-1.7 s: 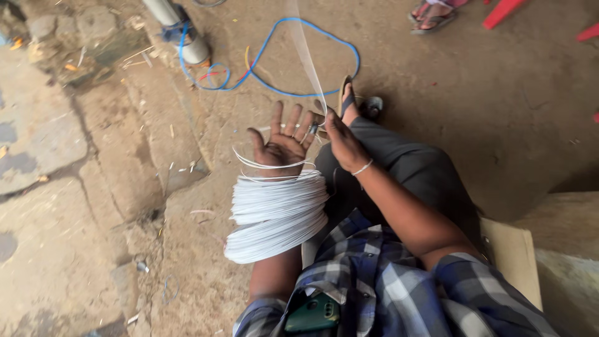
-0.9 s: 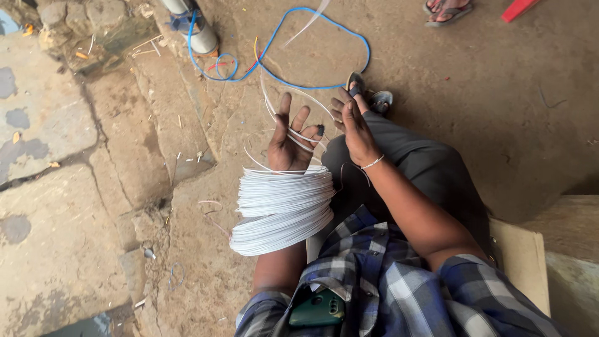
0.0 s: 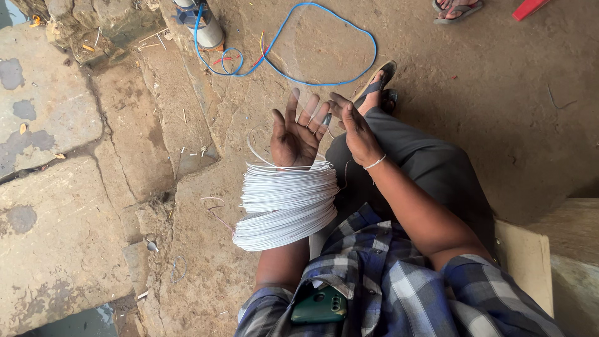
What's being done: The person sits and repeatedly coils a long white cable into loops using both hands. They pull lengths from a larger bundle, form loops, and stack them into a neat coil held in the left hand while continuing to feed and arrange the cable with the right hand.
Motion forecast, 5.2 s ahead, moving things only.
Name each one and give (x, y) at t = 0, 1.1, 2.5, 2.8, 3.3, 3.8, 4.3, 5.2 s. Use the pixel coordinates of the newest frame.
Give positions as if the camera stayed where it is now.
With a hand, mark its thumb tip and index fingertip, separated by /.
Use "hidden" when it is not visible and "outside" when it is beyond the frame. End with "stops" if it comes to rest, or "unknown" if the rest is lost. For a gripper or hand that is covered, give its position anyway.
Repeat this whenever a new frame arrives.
coiled white cable: (286, 205) (267, 241) (266, 235) (261, 237) (260, 239) (258, 232) (263, 228) (261, 234)
left hand: (274, 113)/(298, 91) (237, 141)/(284, 126) (230, 136)/(278, 103) (224, 137)/(268, 103) (226, 144)/(268, 116) (223, 132)/(266, 101) (229, 127)/(271, 98) (229, 133)/(272, 103)
right hand: (350, 106)/(334, 95) (339, 127)/(338, 106) (340, 117)/(324, 105) (334, 118)/(345, 94) (330, 128)/(320, 113) (331, 115)/(317, 103) stops

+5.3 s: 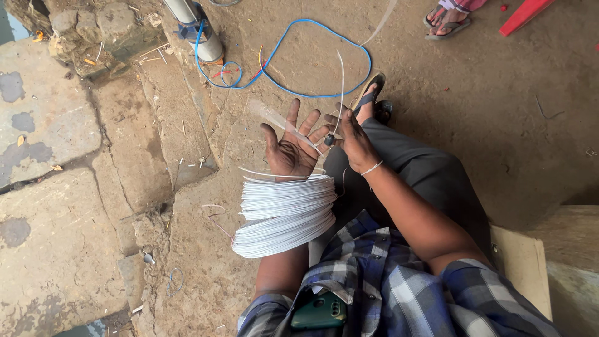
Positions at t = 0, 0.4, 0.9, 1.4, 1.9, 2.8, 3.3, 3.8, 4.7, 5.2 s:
coiled white cable: (285, 214) (287, 224) (275, 221) (276, 215) (273, 218) (273, 223) stops
left hand: (260, 127)/(298, 102) (259, 135)/(299, 111) (244, 129)/(288, 102) (246, 120)/(289, 92) (245, 121)/(287, 95) (248, 133)/(287, 109) (243, 130)/(285, 107) stops
right hand: (350, 112)/(334, 107) (353, 120)/(341, 110) (343, 115)/(329, 106) (344, 107)/(325, 103) (343, 109)/(342, 94) (335, 120)/(322, 112) stops

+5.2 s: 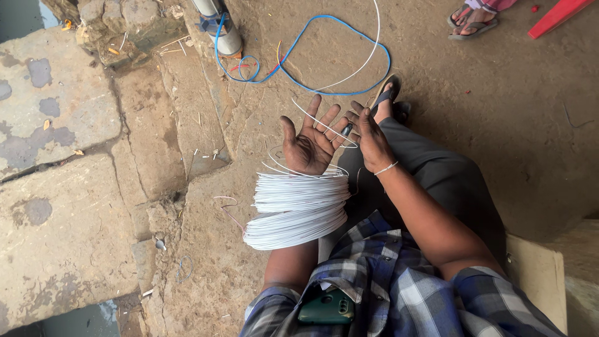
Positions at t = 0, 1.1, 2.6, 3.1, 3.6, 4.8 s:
coiled white cable: (299, 209) (290, 223) (285, 208) (284, 206) (281, 207) (314, 211)
left hand: (280, 119)/(321, 97) (298, 135)/(320, 121) (318, 117)/(346, 108) (319, 116)/(348, 106) (319, 115)/(346, 106) (339, 117)/(370, 106)
right hand: (368, 110)/(353, 104) (252, 324)/(257, 305) (249, 322)/(258, 286) (239, 334)/(255, 285) (253, 318)/(263, 293) (458, 89)/(446, 91)

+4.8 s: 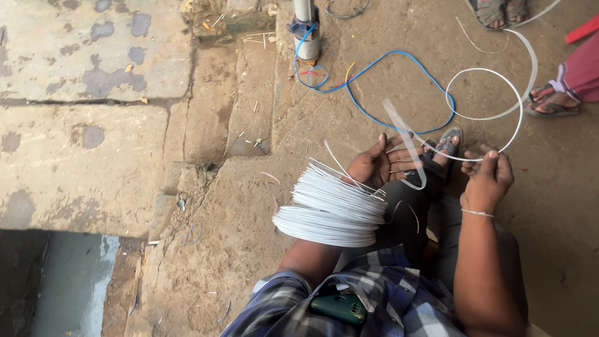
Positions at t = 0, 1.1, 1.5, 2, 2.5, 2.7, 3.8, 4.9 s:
coiled white cable: (332, 208) (325, 206) (325, 211) (333, 216) (330, 216) (330, 215) (340, 221) (339, 219)
left hand: (382, 136)/(411, 137) (384, 144)/(395, 129) (380, 138)/(399, 136) (377, 146)/(395, 139) (382, 142)/(396, 134) (383, 149)/(398, 137) (373, 140)/(393, 135) (382, 145)/(398, 142)
right hand: (493, 150)/(482, 148) (416, 157)/(412, 161) (587, 155)/(570, 149) (501, 158)/(488, 160) (455, 147)/(451, 155) (478, 151)/(468, 152) (523, 162)/(510, 160) (446, 161)/(441, 152)

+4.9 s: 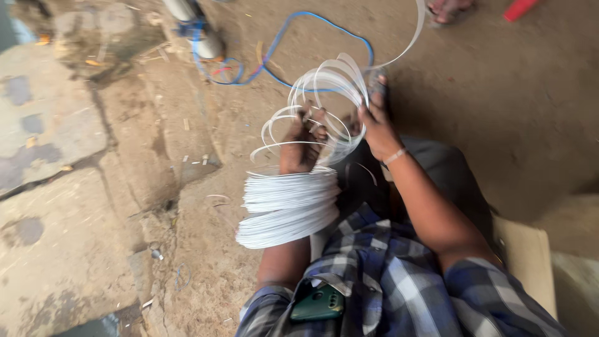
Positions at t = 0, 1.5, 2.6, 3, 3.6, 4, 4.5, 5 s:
coiled white cable: (288, 206) (299, 190) (295, 207) (295, 204) (297, 202) (294, 201) (291, 206) (299, 208)
left hand: (295, 116)/(310, 106) (313, 103)/(328, 94) (296, 108)/(303, 100) (322, 109)/(339, 104) (301, 106)/(313, 96) (296, 105)/(323, 107) (339, 139)/(353, 126) (341, 115)/(345, 104)
right hand: (361, 105)/(355, 97) (424, 66)/(417, 71) (337, 123)/(329, 126) (398, 35)/(387, 50) outside outside outside (396, 98)/(389, 100)

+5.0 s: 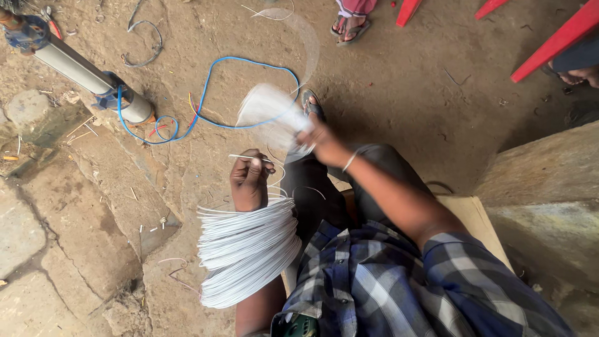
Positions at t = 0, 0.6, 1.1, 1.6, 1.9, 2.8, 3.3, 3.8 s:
left hand: (257, 160)/(258, 151) (223, 163)/(234, 155) (232, 166)/(246, 144) (220, 168)/(228, 159) (238, 162)/(254, 147) (210, 169)/(234, 143) (231, 162)/(251, 143) (241, 158)/(255, 139)
right hand: (302, 131)/(298, 133) (270, 170)/(265, 175) (271, 198)/(274, 201) (266, 193)/(262, 195) (268, 191)/(267, 192) (323, 63)/(321, 72) (267, 176)/(261, 176) (302, 122)/(296, 109)

